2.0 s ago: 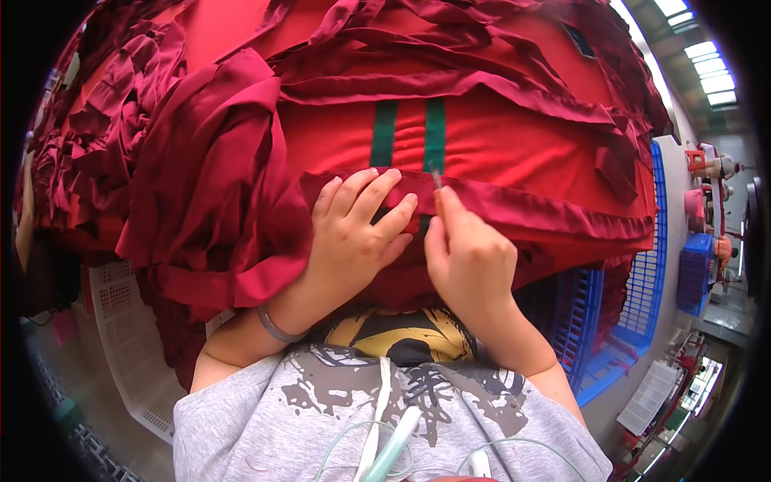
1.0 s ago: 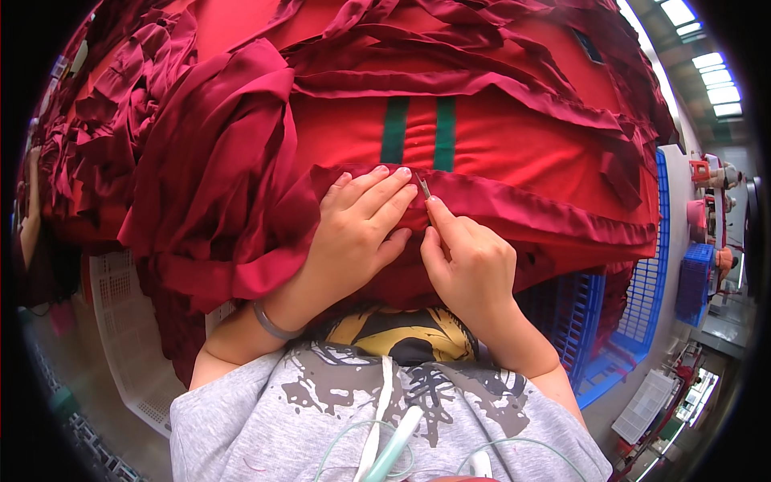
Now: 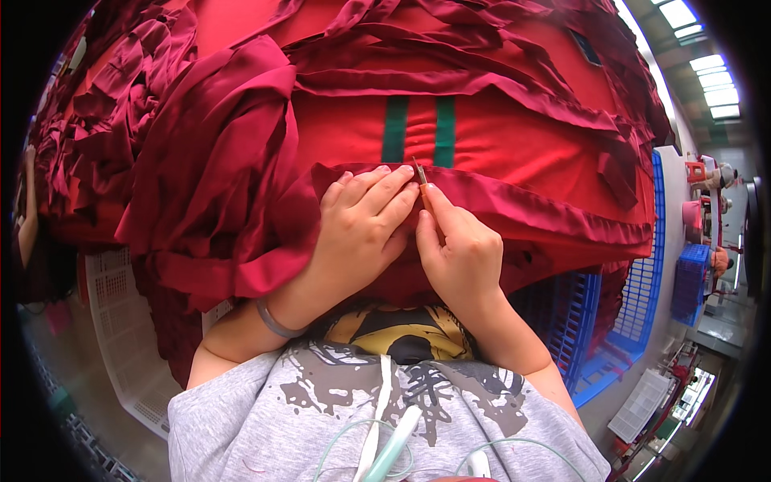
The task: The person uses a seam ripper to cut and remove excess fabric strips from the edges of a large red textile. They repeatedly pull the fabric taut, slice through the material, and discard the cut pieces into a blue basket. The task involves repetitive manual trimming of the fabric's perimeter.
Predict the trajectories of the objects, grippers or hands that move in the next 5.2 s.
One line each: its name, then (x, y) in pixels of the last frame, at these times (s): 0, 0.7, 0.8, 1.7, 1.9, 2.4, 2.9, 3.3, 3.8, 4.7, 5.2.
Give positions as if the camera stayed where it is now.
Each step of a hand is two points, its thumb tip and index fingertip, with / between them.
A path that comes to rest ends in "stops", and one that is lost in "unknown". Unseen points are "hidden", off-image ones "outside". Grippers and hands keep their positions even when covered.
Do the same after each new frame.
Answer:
seam ripper with wooden handle: (424, 189) (453, 186) (453, 188) (475, 124) (534, 167) (557, 204) (528, 224) (662, 212) (666, 245) (669, 236) (616, 228)
burgundy satin strip: (470, 190) (484, 193) (482, 192) (452, 187) (448, 231) hidden hidden hidden hidden hidden hidden
burgundy satin strip: (443, 82) (443, 82) (443, 82) (443, 82) (443, 82) (443, 82) (517, 183) (477, 223) (481, 211) (492, 214) (501, 211)
left hand: (402, 223)/(413, 185) (401, 227)/(421, 190) (401, 227)/(421, 191) (396, 226)/(412, 195) (342, 225)/(330, 227) (421, 65)/(422, 28) (419, 233)/(408, 206) (257, 244)/(233, 219) (279, 178)/(265, 180) (380, 249)/(386, 197) (354, 238)/(346, 189)
right hand: (425, 213)/(430, 185) (445, 215)/(450, 183) (450, 214)/(455, 181) (472, 143)/(472, 148) (520, 159)/(535, 188) (539, 184)/(552, 226) (511, 217)/(481, 193) (673, 214)/(669, 191) (656, 228)/(659, 234) (660, 220)/(667, 216) (670, 227)/(677, 231)

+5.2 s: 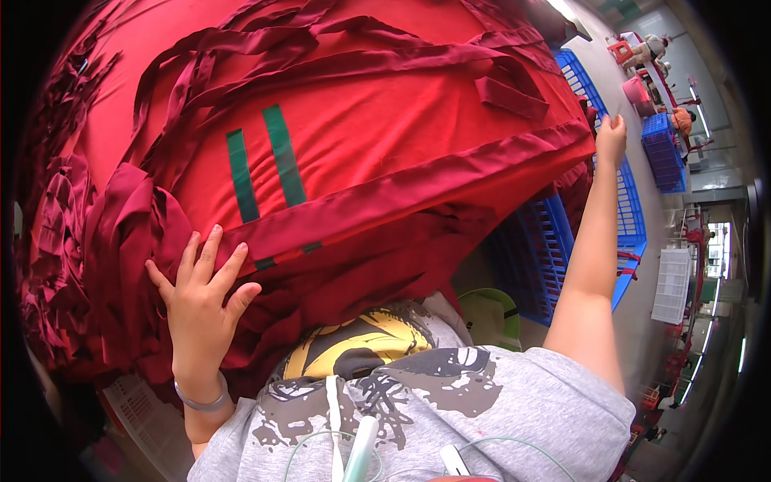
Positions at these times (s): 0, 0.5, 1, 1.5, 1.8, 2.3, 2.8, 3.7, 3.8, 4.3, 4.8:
seam ripper with wooden handle: (534, 144) (318, 231) (317, 204) (299, 236) (291, 228) (311, 230) (313, 237) (296, 215) (294, 205) (526, 97) (663, 188)
burgundy satin strip: (404, 189) (364, 204) (365, 201) (353, 207) (353, 205) (354, 210) (354, 211) (407, 190) (406, 189) (249, 308) (146, 362)
left hand: (258, 288)/(237, 249) (321, 277)/(298, 230) (317, 269)/(298, 229) (294, 267)/(279, 232) (295, 265)/(281, 231) (297, 268)/(291, 230) (297, 268)/(294, 232) (297, 269)/(287, 233) (294, 269)/(288, 236) (68, 360)/(60, 347) (248, 172)/(240, 135)
right hand: (603, 111)/(613, 112) (341, 264)/(325, 235) (325, 231)/(319, 204) (319, 263)/(306, 238) (305, 252)/(295, 228) (330, 257)/(314, 231) (331, 262)/(317, 236) (299, 215)/(301, 209) (293, 214)/(291, 210) (517, 97)/(528, 92) (639, 159)/(648, 152)

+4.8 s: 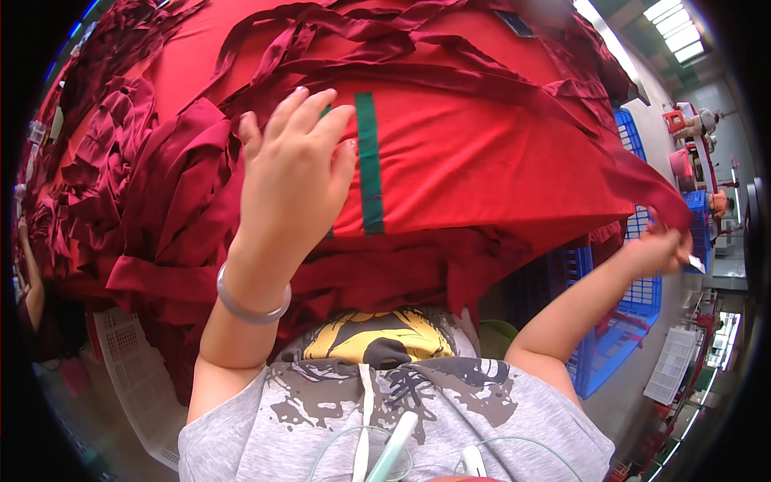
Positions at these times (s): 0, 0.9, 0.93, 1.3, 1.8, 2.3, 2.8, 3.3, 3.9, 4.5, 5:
seam ripper with wooden handle: (688, 258) hidden hidden hidden (654, 193) (582, 158) (381, 224) (382, 219) (376, 213) (365, 220) (366, 220)
burgundy satin strip: (470, 82) (445, 197) (445, 194) (477, 194) (487, 192) (459, 203) (427, 206) (422, 204) (420, 205) (411, 206) (412, 206)
left hand: (340, 143)/(340, 107) (263, 193)/(242, 191) (265, 195)/(246, 193) (282, 214)/(284, 187) (306, 247)/(316, 210) (320, 254)/(326, 216) (347, 255)/(357, 213) (347, 253)/(363, 214) (348, 256)/(366, 215) (350, 256)/(347, 213) (343, 249)/(346, 213)
right hand: (672, 226)/(682, 222) (629, 209)/(627, 193) (628, 207)/(627, 190) (637, 176)/(639, 193) (640, 180)/(641, 181) (563, 159)/(577, 151) (392, 265)/(385, 228) (391, 256)/(384, 223) (385, 248)/(380, 214) (379, 254)/(367, 223) (382, 257)/(368, 226)

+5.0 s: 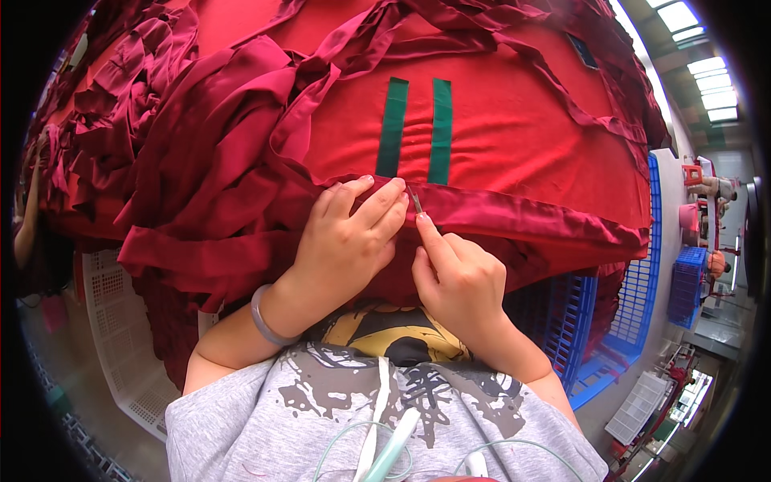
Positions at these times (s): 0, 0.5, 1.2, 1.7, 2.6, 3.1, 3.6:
seam ripper with wooden handle: (419, 211) (417, 194) (426, 213) (431, 215) (414, 192) (571, 203) (564, 223)
burgundy satin strip: (470, 207) (472, 208) (469, 208) (469, 208) (520, 218) (407, 229) (214, 186)
left hand: (386, 235)/(399, 199) (382, 234)/(401, 200) (379, 239)/(411, 205) (379, 242)/(415, 208) (379, 238)/(415, 212) (251, 209)/(261, 198) (394, 48)/(408, 13)
right hand: (427, 252)/(421, 218) (423, 229)/(427, 196) (432, 253)/(430, 218) (438, 254)/(434, 218) (426, 196)/(426, 186) (543, 189)/(535, 197) (536, 216)/(536, 229)

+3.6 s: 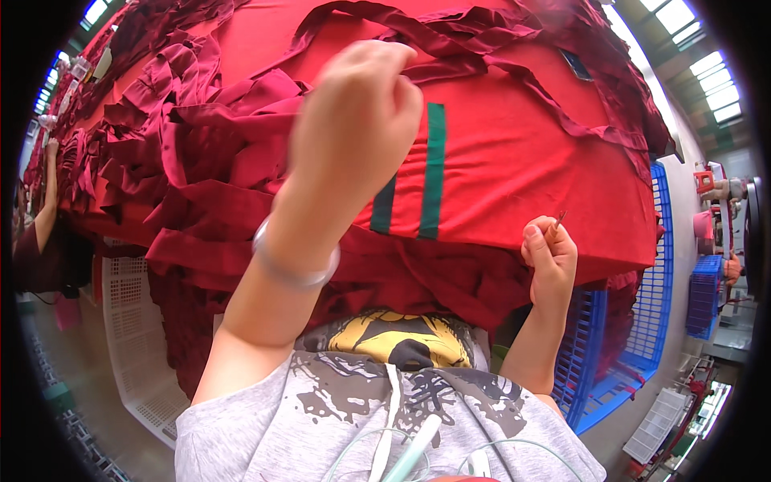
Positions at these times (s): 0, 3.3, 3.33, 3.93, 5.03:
seam ripper with wooden handle: (554, 228) (363, 312) (362, 314) (607, 224) (661, 257)
burgundy satin strip: hidden (428, 173) (430, 177) (465, 318) (455, 253)
left hand: (375, 78)/(385, 46) (409, 200)/(398, 191) (411, 205)/(399, 194) (275, 408)/(286, 392) (297, 229)/(292, 231)
right hand: (526, 223)/(527, 236) (349, 299)/(362, 293) (345, 303)/(358, 293) (614, 206)/(593, 158) (647, 249)/(650, 251)

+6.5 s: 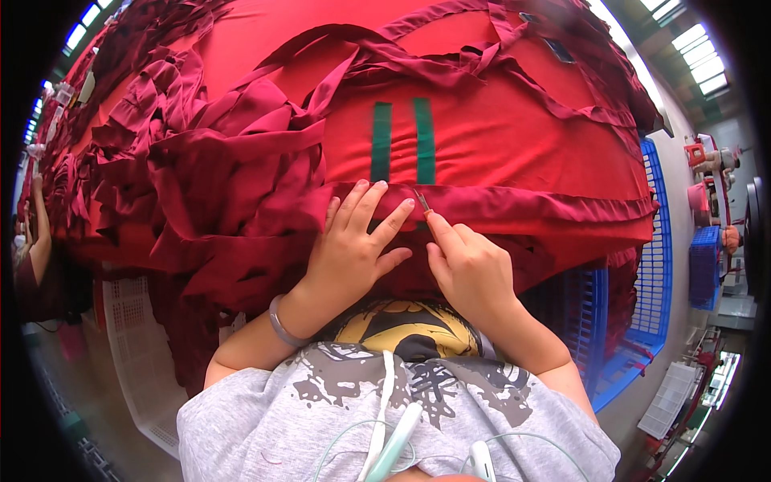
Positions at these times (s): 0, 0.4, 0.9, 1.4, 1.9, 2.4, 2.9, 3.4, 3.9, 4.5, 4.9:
seam ripper with wooden handle: (426, 210) (450, 185) (415, 212) (426, 188) (415, 203) (422, 210) (408, 188) (509, 151) hidden hidden hidden
burgundy satin strip: (470, 202) (488, 203) (461, 200) (465, 202) (458, 201) (459, 201) (501, 202) (435, 211) (217, 199) stops
left hand: (405, 252)/(410, 204) (409, 259)/(411, 205) (404, 252)/(396, 196) (401, 251)/(399, 200) (403, 254)/(409, 207) (404, 256)/(410, 209) (402, 258)/(410, 213) (373, 246)/(377, 221) (170, 118)/(150, 104) (389, 73)/(393, 59) (461, 100)/(464, 81)
right hand: (434, 248)/(434, 216) (445, 208)/(451, 182) (423, 243)/(421, 215) (427, 216)/(429, 189) (423, 232)/(421, 205) (431, 236)/(429, 209) (422, 197)/(422, 183) (492, 148)/(494, 153) (519, 198)/(542, 228) (511, 225)/(529, 251) (507, 224)/(515, 250)

